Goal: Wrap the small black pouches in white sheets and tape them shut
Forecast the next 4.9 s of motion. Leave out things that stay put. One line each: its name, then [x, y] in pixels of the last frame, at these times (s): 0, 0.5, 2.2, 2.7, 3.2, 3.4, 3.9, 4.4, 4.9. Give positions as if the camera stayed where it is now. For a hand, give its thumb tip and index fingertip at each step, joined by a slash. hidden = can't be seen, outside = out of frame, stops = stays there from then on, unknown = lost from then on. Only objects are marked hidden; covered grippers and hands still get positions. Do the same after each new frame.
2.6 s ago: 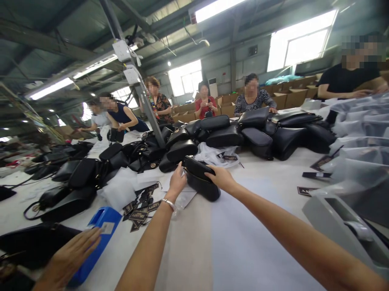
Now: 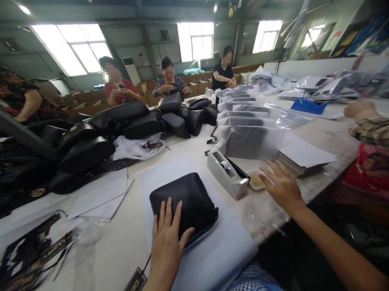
white wrapping sheet: [198, 237] [198, 237] [198, 237] [198, 237] [198, 237] [160, 175] [156, 180] [179, 198] [178, 200]
right hand: [260, 176]/[258, 170] [207, 166]/[203, 166] [181, 156]/[183, 155] [178, 158]/[181, 156] [176, 156]/[176, 157] [175, 154]/[176, 156] [178, 157]/[177, 157] [201, 187]/[192, 186] [201, 199]/[189, 200]

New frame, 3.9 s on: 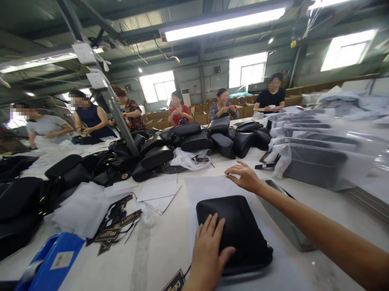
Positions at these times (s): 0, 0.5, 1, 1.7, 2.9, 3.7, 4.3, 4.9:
white wrapping sheet: [219, 190] [233, 211] [227, 214] [236, 283] [233, 228] [231, 225] [231, 227] [229, 222]
left hand: [226, 246]/[224, 219] [210, 215]/[214, 219] [227, 237]/[229, 218] [234, 249]/[234, 228] [225, 253]/[232, 230] [219, 238]/[227, 227] [217, 222]/[222, 224] [218, 216]/[219, 205]
right hand: [228, 176]/[227, 176] [254, 213]/[244, 209] [252, 227]/[238, 223] outside [248, 229]/[246, 231] [252, 227]/[241, 227] [246, 220]/[241, 220] [241, 212]/[242, 213]

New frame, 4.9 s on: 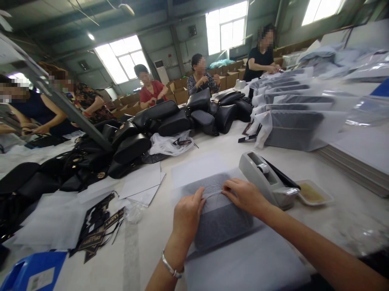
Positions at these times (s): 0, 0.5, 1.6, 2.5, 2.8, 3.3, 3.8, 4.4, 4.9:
strip of clear tape: hidden hidden [297, 201] [249, 196] [220, 183] [222, 185] stops
strip of clear tape: hidden hidden hidden hidden hidden hidden hidden [296, 200] [271, 207]
left hand: [202, 200]/[202, 189] [219, 215]/[221, 204] [216, 212]/[220, 200] [216, 212]/[221, 200] [216, 211]/[220, 200] [215, 212]/[220, 200] [216, 212]/[220, 200] [216, 212]/[220, 199] [200, 206]/[206, 190]
right hand: [224, 191]/[225, 192] [225, 187]/[224, 187] [309, 205]/[301, 202] [255, 199]/[254, 198] [222, 189]/[226, 184] [245, 159]/[245, 156] [283, 181]/[281, 184] [299, 203]/[294, 202] [283, 215]/[271, 209]

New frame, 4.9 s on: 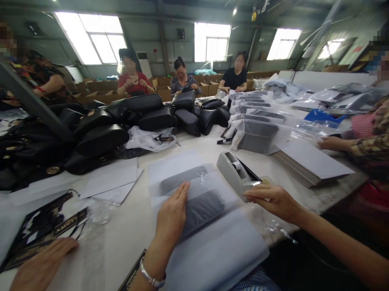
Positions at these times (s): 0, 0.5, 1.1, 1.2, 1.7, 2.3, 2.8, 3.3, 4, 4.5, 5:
black pouch with hang tag: [192, 200] [192, 200] [192, 200] [192, 200] [192, 200] [192, 200] [188, 188] [181, 170] [260, 145] [257, 146] [257, 146]
white wrapping sheet: [193, 197] [193, 197] [193, 197] [193, 197] [193, 197] [193, 197] [190, 186] [181, 169] [260, 143] [257, 144] [257, 144]
black zippered pouch: [187, 121] [187, 121] [187, 121] [187, 121] [187, 121] [187, 121] [187, 121] [187, 121] [187, 121] [189, 119] [196, 122]
strip of clear tape: [202, 179] [202, 179] [202, 179] [202, 179] [202, 179] [202, 179] [197, 170] hidden hidden hidden hidden
strip of clear tape: [243, 195] [172, 189] [176, 191] [177, 191] hidden hidden hidden hidden hidden hidden hidden
left hand: [182, 199]/[188, 183] [172, 194]/[171, 174] [172, 195]/[166, 174] [171, 196]/[166, 175] [167, 202]/[168, 177] [189, 195]/[185, 178] [169, 190]/[169, 177] [165, 184]/[167, 180] [177, 190]/[174, 179] unknown
right hand: [251, 200]/[242, 196] [182, 189]/[175, 193] [180, 189]/[169, 172] [181, 183]/[173, 168] [183, 221]/[172, 197] [206, 228]/[195, 209] [204, 197]/[188, 191] [192, 170]/[182, 158] [258, 137]/[258, 130] [188, 123]/[195, 109] [193, 115]/[202, 109]

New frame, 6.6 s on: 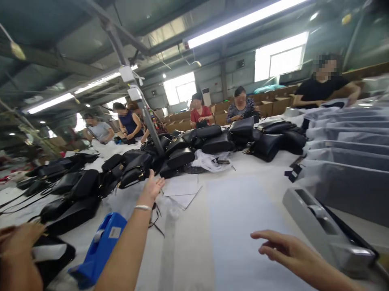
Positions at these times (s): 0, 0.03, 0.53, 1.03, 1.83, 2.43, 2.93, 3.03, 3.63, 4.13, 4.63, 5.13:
black zippered pouch: [135, 172] [145, 180] stops
black pouch with handle and gold zippers: [266, 147] [266, 147] [264, 141] [261, 156] [252, 199] [246, 241] [251, 243] [250, 244] [252, 244] [253, 244] [247, 247] [251, 241]
left hand: [152, 169]/[154, 171] [159, 168]/[161, 170] [220, 150]/[220, 153] [234, 159]/[235, 161] [219, 199]/[215, 189] [217, 237]/[214, 223] [218, 242]/[215, 227] [219, 243]/[214, 227] [221, 239]/[221, 225] [222, 257]/[213, 236] [206, 245]/[207, 233] [289, 253]/[297, 250]
right hand: [261, 250]/[250, 239] [261, 242]/[251, 233] [265, 147]/[275, 143] unknown

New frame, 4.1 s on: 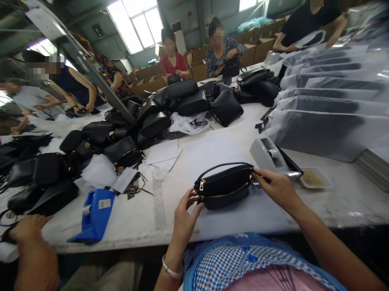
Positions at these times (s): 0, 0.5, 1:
left hand: [201, 201]/[194, 188] [187, 197]/[187, 188] [249, 189]/[255, 186]
right hand: [254, 175]/[251, 171] [263, 186]/[258, 186] [266, 192]/[262, 187]

